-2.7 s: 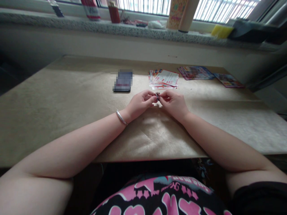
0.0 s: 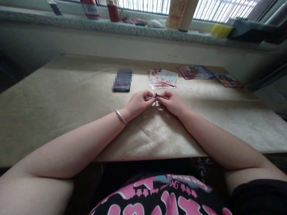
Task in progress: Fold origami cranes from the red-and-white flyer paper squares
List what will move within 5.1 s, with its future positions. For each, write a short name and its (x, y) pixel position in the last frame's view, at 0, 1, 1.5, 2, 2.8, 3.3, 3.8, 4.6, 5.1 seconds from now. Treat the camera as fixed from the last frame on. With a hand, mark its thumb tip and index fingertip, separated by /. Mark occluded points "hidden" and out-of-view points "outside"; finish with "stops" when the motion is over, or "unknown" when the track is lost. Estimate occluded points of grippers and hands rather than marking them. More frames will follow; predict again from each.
folded paper crane: (156, 97) (155, 97) (155, 95) (154, 95) (156, 92) (156, 93) (157, 92) stops
left hand: (157, 100)/(155, 100) (157, 97)/(153, 99) (158, 94)/(154, 95) (155, 91)/(155, 95) (153, 89)/(156, 93) (153, 90)/(153, 94) (153, 89)/(154, 93) (153, 89)/(153, 94) (152, 88)/(154, 91)
right hand: (155, 98)/(160, 100) (154, 98)/(157, 100) (155, 95)/(156, 98) (156, 95)/(157, 97) (158, 92)/(158, 91) (158, 91)/(158, 92) (158, 90)/(160, 92) (159, 90)/(161, 91) (162, 88)/(161, 90)

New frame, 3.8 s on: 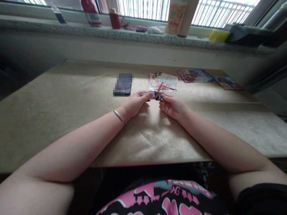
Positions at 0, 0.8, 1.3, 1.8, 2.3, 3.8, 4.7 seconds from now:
left hand: (154, 93)/(155, 97) (154, 93)/(153, 98) (153, 92)/(154, 95) (153, 93)/(154, 95) (152, 96)/(147, 103) (157, 99)/(153, 93) (157, 106)/(153, 95)
right hand: (159, 94)/(161, 95) (160, 93)/(161, 94) (162, 92)/(162, 94) (168, 89)/(170, 93) (170, 86)/(174, 93) (157, 100)/(163, 104) (164, 95)/(165, 99)

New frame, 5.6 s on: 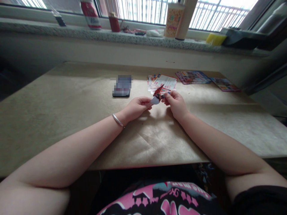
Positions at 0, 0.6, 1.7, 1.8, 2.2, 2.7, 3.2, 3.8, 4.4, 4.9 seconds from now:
folded paper crane: (158, 97) (154, 102) (145, 90) (144, 86) (142, 84) stops
red-and-white flyer paper square: (166, 82) (166, 82) (166, 82) (166, 82) (166, 82) (166, 82) (166, 82) (166, 82) (165, 84) (160, 93)
left hand: (157, 105)/(155, 104) (152, 99)/(151, 96) (139, 85)/(140, 85) (138, 82)/(139, 82) (138, 77)/(138, 79) (140, 88)/(139, 84) (146, 108)/(147, 104) (145, 108)/(147, 104) (146, 108)/(147, 104) (145, 107)/(147, 97)
right hand: (164, 91)/(166, 97) (158, 98)/(160, 100) (161, 99)/(157, 98) (160, 99)/(158, 98) (161, 99)/(158, 97) (160, 99)/(158, 98) (163, 98)/(161, 96) (172, 92)/(171, 88) (175, 90)/(174, 92) (163, 104)/(165, 106)

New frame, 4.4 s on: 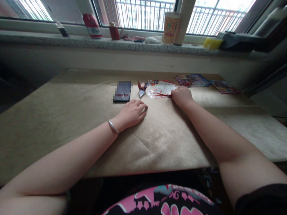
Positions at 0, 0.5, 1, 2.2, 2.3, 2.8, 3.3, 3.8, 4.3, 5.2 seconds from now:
red-and-white flyer paper square: (165, 88) (159, 98) (155, 108) (151, 116) (151, 116) (152, 114) (152, 116) (153, 113) (153, 111) (153, 110)
left hand: (145, 113)/(147, 108) (145, 112)/(146, 102) (148, 113)/(148, 104) (146, 118)/(151, 109) (145, 117)/(152, 111) (145, 117)/(152, 110) (149, 116)/(151, 108) (150, 116)/(150, 102) (152, 118)/(154, 110) (152, 116)/(154, 107)
right hand: (174, 94)/(173, 95) (163, 109)/(164, 111) (159, 121)/(158, 122) (157, 118)/(157, 120) (157, 117)/(158, 119) (157, 115)/(158, 117) (158, 118)/(161, 122) (156, 112)/(160, 113) (157, 115)/(156, 113) (156, 114)/(153, 108)

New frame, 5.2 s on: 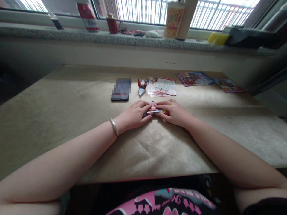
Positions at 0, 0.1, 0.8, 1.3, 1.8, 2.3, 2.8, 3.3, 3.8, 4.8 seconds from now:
left hand: (152, 116)/(155, 106) (152, 116)/(155, 106) (151, 118)/(153, 107) (150, 121)/(152, 114) (151, 119)/(155, 111) (152, 119)/(154, 109) (152, 118)/(155, 109) (153, 122)/(155, 108) stops
right hand: (157, 114)/(154, 107) (157, 114)/(154, 107) (158, 117)/(154, 110) (159, 121)/(154, 117) (158, 119)/(155, 115) (159, 117)/(156, 113) (159, 117)/(156, 113) (158, 117)/(156, 114) (158, 121)/(154, 112) (156, 121)/(153, 114)

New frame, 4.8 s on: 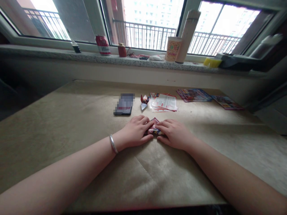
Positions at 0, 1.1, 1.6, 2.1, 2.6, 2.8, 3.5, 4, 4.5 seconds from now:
left hand: (153, 136)/(157, 122) (153, 130)/(155, 122) (152, 130)/(155, 121) (154, 130)/(154, 124) (155, 132)/(153, 125) (155, 132)/(154, 125) (155, 134)/(154, 123) (149, 134)/(154, 124) (144, 134)/(152, 125)
right hand: (158, 138)/(155, 129) (157, 134)/(153, 132) (157, 130)/(153, 122) (156, 129)/(155, 118) (154, 136)/(155, 118) (154, 136)/(155, 118) (157, 136)/(156, 118) (162, 137)/(159, 119) (164, 138)/(161, 120)

